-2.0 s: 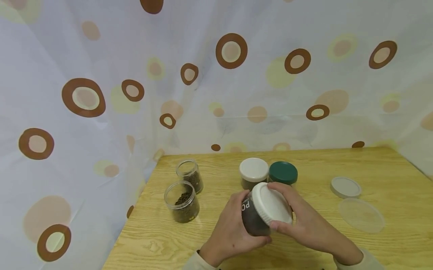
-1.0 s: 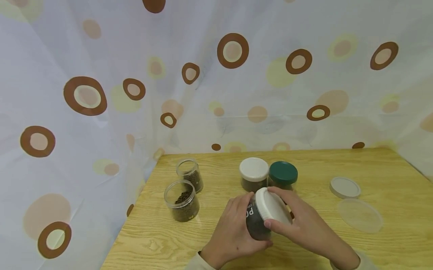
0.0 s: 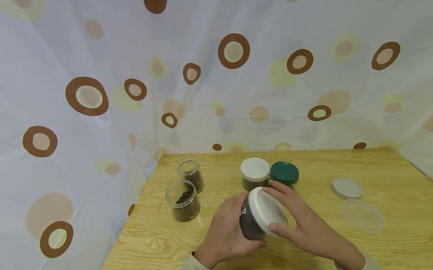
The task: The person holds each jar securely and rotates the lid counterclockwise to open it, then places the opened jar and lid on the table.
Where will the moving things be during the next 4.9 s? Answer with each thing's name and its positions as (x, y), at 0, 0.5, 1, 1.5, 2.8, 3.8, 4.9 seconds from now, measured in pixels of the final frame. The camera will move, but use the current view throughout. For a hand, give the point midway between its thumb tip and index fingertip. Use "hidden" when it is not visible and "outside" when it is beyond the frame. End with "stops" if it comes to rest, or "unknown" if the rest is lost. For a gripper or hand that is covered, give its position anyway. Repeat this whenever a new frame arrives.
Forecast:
large white ribbed lid: (268, 211) (266, 210) (273, 215) (273, 215) (272, 215) (275, 217) (271, 216)
right hand: (268, 204) (273, 199) (272, 202) (269, 207) (277, 200) (273, 210) (278, 196)

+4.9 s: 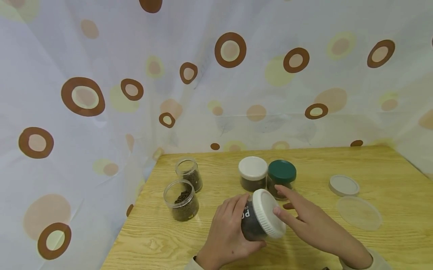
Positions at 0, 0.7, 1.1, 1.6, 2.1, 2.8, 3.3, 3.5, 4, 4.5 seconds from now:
right hand: (276, 194) (272, 200) (271, 201) (265, 205) (266, 204) (273, 197) (273, 199) (273, 200) (270, 207) (270, 207)

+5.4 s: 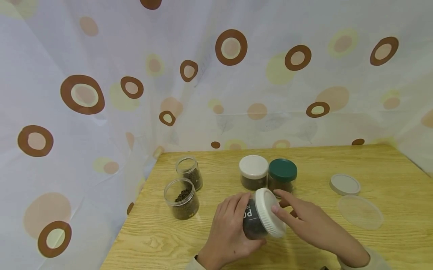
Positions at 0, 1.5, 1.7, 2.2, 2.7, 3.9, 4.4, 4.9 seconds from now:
right hand: (274, 196) (270, 209) (270, 209) (274, 196) (273, 201) (269, 206) (273, 195) (267, 201)

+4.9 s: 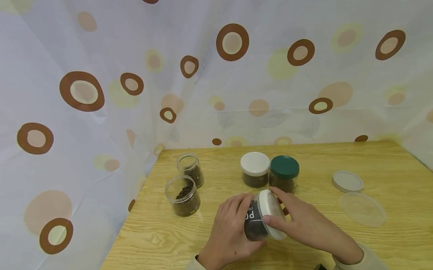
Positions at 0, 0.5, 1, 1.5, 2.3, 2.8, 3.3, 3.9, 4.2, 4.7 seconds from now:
clear plastic jar with white lettering: (255, 220) (254, 219) (253, 220) (219, 227) (182, 223) (177, 223) (177, 221) stops
large white ribbed lid: (273, 214) (272, 211) (272, 207) (268, 209) (272, 211) (273, 214) (276, 214) (300, 212) (325, 222) (366, 232)
left hand: (264, 213) (262, 213) (255, 214) (224, 220) (188, 220) (181, 220) (178, 220) (185, 214) (202, 214) (209, 211)
right hand: (269, 199) (265, 203) (271, 200) (268, 201) (271, 206) (272, 208) (275, 210) (299, 216) (323, 225) (357, 237)

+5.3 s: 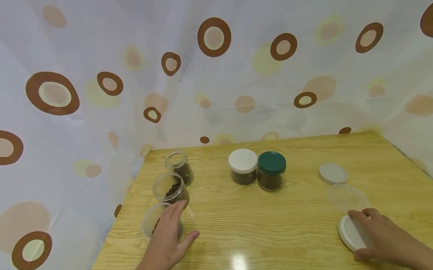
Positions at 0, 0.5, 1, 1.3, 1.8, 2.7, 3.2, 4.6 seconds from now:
large white ribbed lid: (357, 235) (366, 235) stops
left hand: (199, 212) (199, 214) (203, 213) (204, 213) (218, 206) (239, 164) (249, 159) (249, 164)
right hand: (350, 228) (346, 220) (315, 211) (295, 201) (266, 200) (265, 205) (269, 207) (271, 213)

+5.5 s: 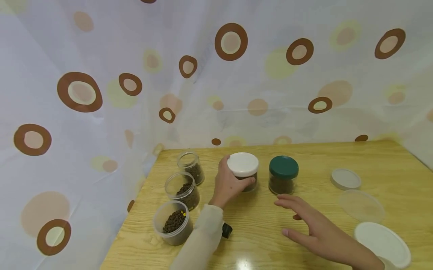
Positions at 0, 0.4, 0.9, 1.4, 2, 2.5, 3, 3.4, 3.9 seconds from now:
short clear jar of dark beans: (245, 181) (244, 181) (245, 185) (254, 198) (254, 200) (252, 199) (255, 201) (254, 202) (251, 206)
smaller white screw lid: (243, 164) (243, 161) (253, 174) (265, 189) (268, 191) (269, 190) (272, 192) (272, 194) (268, 199)
left hand: (246, 164) (246, 161) (257, 174) (266, 187) (264, 190) (262, 192) (265, 194) (264, 197) (263, 199)
right hand: (279, 211) (283, 202) (283, 193) (271, 186) (267, 185) (268, 183) (269, 181) (268, 185) (263, 195)

